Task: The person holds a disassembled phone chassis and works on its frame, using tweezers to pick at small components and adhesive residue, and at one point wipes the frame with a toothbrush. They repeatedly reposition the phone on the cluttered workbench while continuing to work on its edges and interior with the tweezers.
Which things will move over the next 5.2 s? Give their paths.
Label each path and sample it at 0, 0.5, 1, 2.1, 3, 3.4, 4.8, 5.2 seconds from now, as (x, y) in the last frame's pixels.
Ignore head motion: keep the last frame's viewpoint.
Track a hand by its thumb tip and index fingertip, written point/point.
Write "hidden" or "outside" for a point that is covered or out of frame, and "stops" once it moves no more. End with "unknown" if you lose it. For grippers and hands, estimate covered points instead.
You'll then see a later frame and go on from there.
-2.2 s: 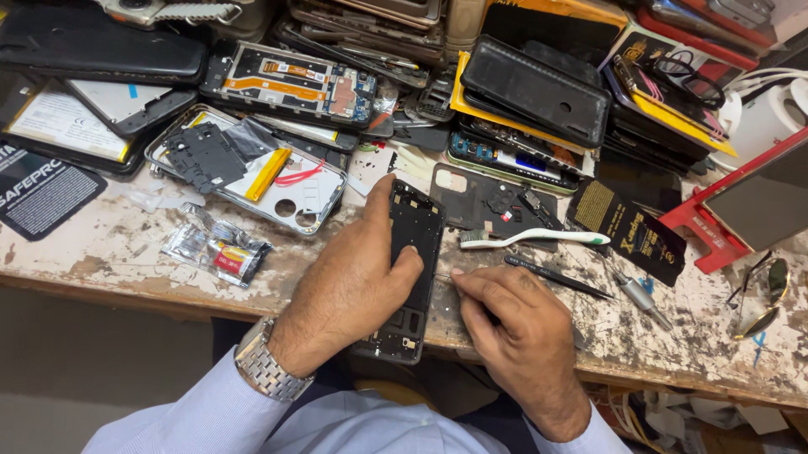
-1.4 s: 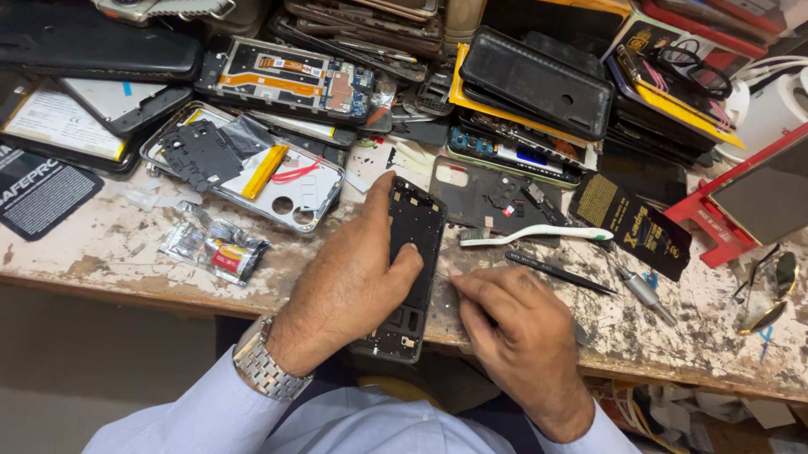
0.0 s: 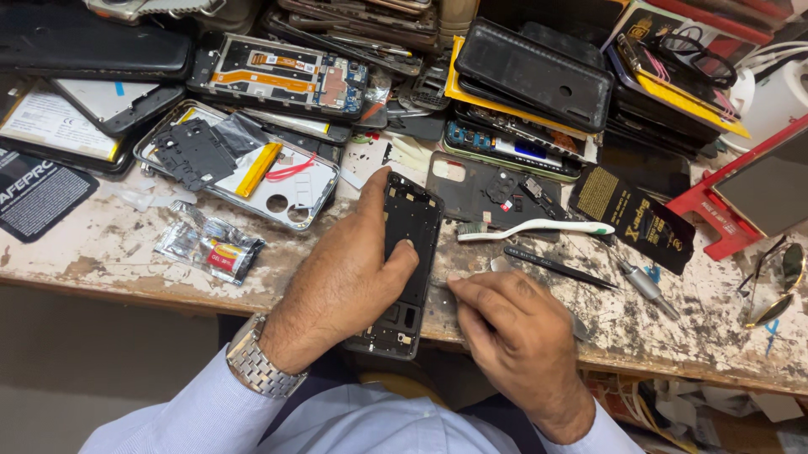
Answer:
silver curved tweezers: (446, 285) (445, 285) (445, 284) (441, 296) (440, 304) (437, 312) (428, 350) (422, 360)
right hand: (460, 305)/(454, 284) (459, 305)/(455, 283) (459, 304)/(455, 283) (457, 315)/(452, 291) (454, 330)/(449, 307) (452, 334)/(447, 310) (447, 373)/(439, 348) (440, 384)/(434, 360)

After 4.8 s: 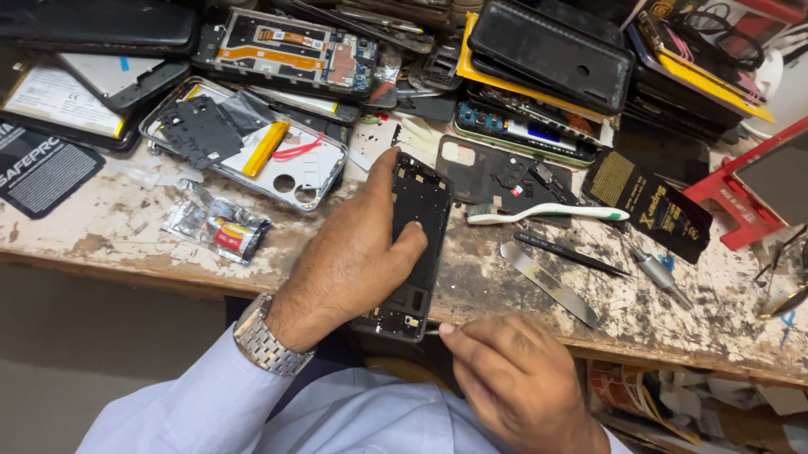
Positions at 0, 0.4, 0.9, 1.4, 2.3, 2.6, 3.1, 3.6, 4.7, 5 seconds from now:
black phone chassis: (409, 248) (409, 248) (411, 212) (340, 229) (329, 253) (409, 291) (430, 315) (410, 299) (411, 291) (434, 302)
silver curved tweezers: (437, 332) (431, 342) hidden hidden hidden (536, 279) (462, 261) (434, 244) (436, 273) (418, 274)
white and green toothbrush: (548, 209) (548, 209) (548, 209) (548, 209) (548, 209) (548, 209) (548, 209) (520, 219) (579, 180) (576, 205)
left hand: (414, 226)/(382, 148) (415, 226)/(384, 148) (411, 200)/(349, 109) (331, 227)/(282, 144) (317, 262)/(276, 178) (418, 307)/(433, 277) (438, 323)/(436, 320) (415, 300)/(416, 312) (407, 318)/(399, 314) (393, 321)/(387, 331)
right hand: (456, 355)/(449, 330) (449, 366)/(443, 342) (532, 302)/(533, 276) (509, 287)/(513, 274) unknown

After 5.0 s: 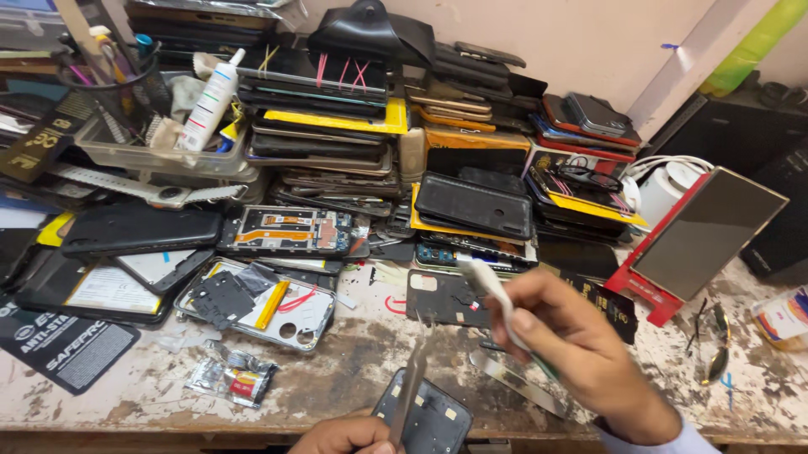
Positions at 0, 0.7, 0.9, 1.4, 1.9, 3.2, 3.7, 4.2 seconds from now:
black phone chassis: (427, 420) (399, 423) (372, 407) (422, 417) (425, 419) (375, 340) stops
silver curved tweezers: (408, 393) (380, 390) (348, 323) (421, 333) (435, 346) (450, 369) (451, 375) (466, 397)
white and green toothbrush: (509, 315) (584, 319) (599, 327) (587, 330) stops
left hand: (391, 447)/outside (375, 442)/outside (359, 388)/(375, 399) (414, 389)/(425, 399) (429, 395)/(434, 392) (392, 356)/(358, 288) stops
right hand: (515, 324)/(494, 313) (580, 324)/(579, 304) (602, 333)/(601, 319) (507, 316)/(494, 291) (452, 312)/(445, 294) (456, 384)/(455, 361) (459, 389)/(457, 368) (483, 420)/(480, 399)

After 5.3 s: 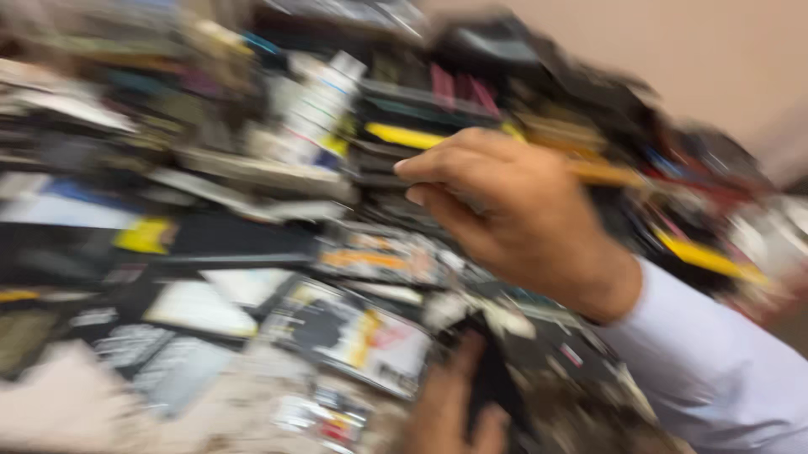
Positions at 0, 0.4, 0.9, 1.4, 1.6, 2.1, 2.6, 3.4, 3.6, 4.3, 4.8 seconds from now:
black phone chassis: (486, 378) (472, 391) (473, 399) (482, 411) (492, 424) (491, 430) (496, 417) stops
black straight tweezers: hidden (649, 432) (725, 405) outside outside outside outside outside outside stops
left hand: (496, 404)/(469, 327) (488, 426)/(458, 337) (499, 446)/(448, 343) outside/(457, 353) outside/(465, 361) outside/(459, 382) outside/(529, 433) outside/(544, 439) stops
right hand: (429, 206)/(422, 184) (674, 446)/(669, 429) (689, 427)/(690, 401) outside outside outside outside outside outside outside outside

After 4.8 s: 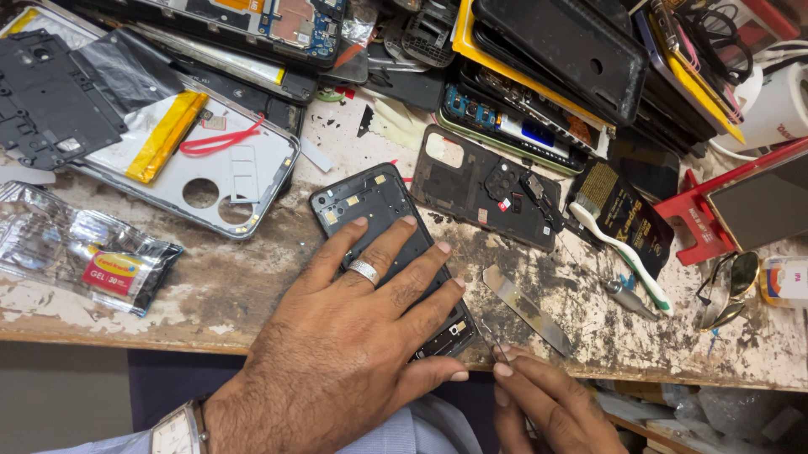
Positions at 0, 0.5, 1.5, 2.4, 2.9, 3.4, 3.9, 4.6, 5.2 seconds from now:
black straight tweezers: (519, 397) (512, 393) (508, 396) (503, 372) (491, 359) (488, 350) (487, 342) (480, 339) (472, 328)
left hand: (461, 378)/(447, 289) (457, 378)/(446, 288) (456, 384)/(461, 243) (449, 384)/(451, 224) (439, 388)/(429, 217) (439, 395)/(421, 209) (440, 398)/(419, 209) (439, 394)/(417, 210) (443, 391)/(410, 253)
right hand: (498, 382)/(502, 370) (490, 377)/(492, 361) (485, 363)/(487, 347) (468, 329)/(474, 312) (459, 313)/(462, 291) (455, 309)/(457, 286) (455, 302)/(459, 279) (446, 294)/(447, 269) (441, 284)/(443, 257)

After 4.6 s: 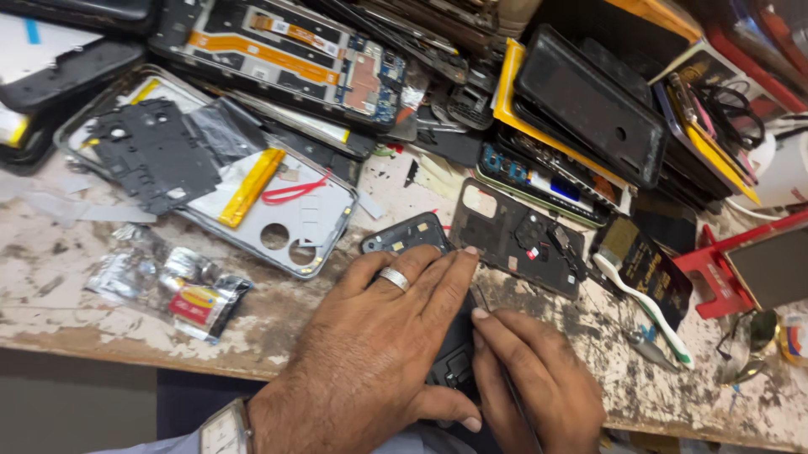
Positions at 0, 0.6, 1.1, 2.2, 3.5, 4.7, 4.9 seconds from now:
black straight tweezers: (510, 378) (502, 368) (501, 355) (535, 327) (508, 319) (505, 300) (534, 312)
left hand: (471, 429)/(456, 256) (473, 427)/(446, 293) (473, 426)/(446, 305) (478, 429)/(456, 282) (476, 422)/(451, 281) (476, 426)/(448, 279) (477, 422)/(453, 269)
right hand: (477, 333)/(481, 310) (473, 323)/(477, 299) (469, 313)/(472, 284) (494, 290)/(499, 270) (468, 283)/(470, 257) (460, 266)/(458, 243) (488, 278)/(487, 256)

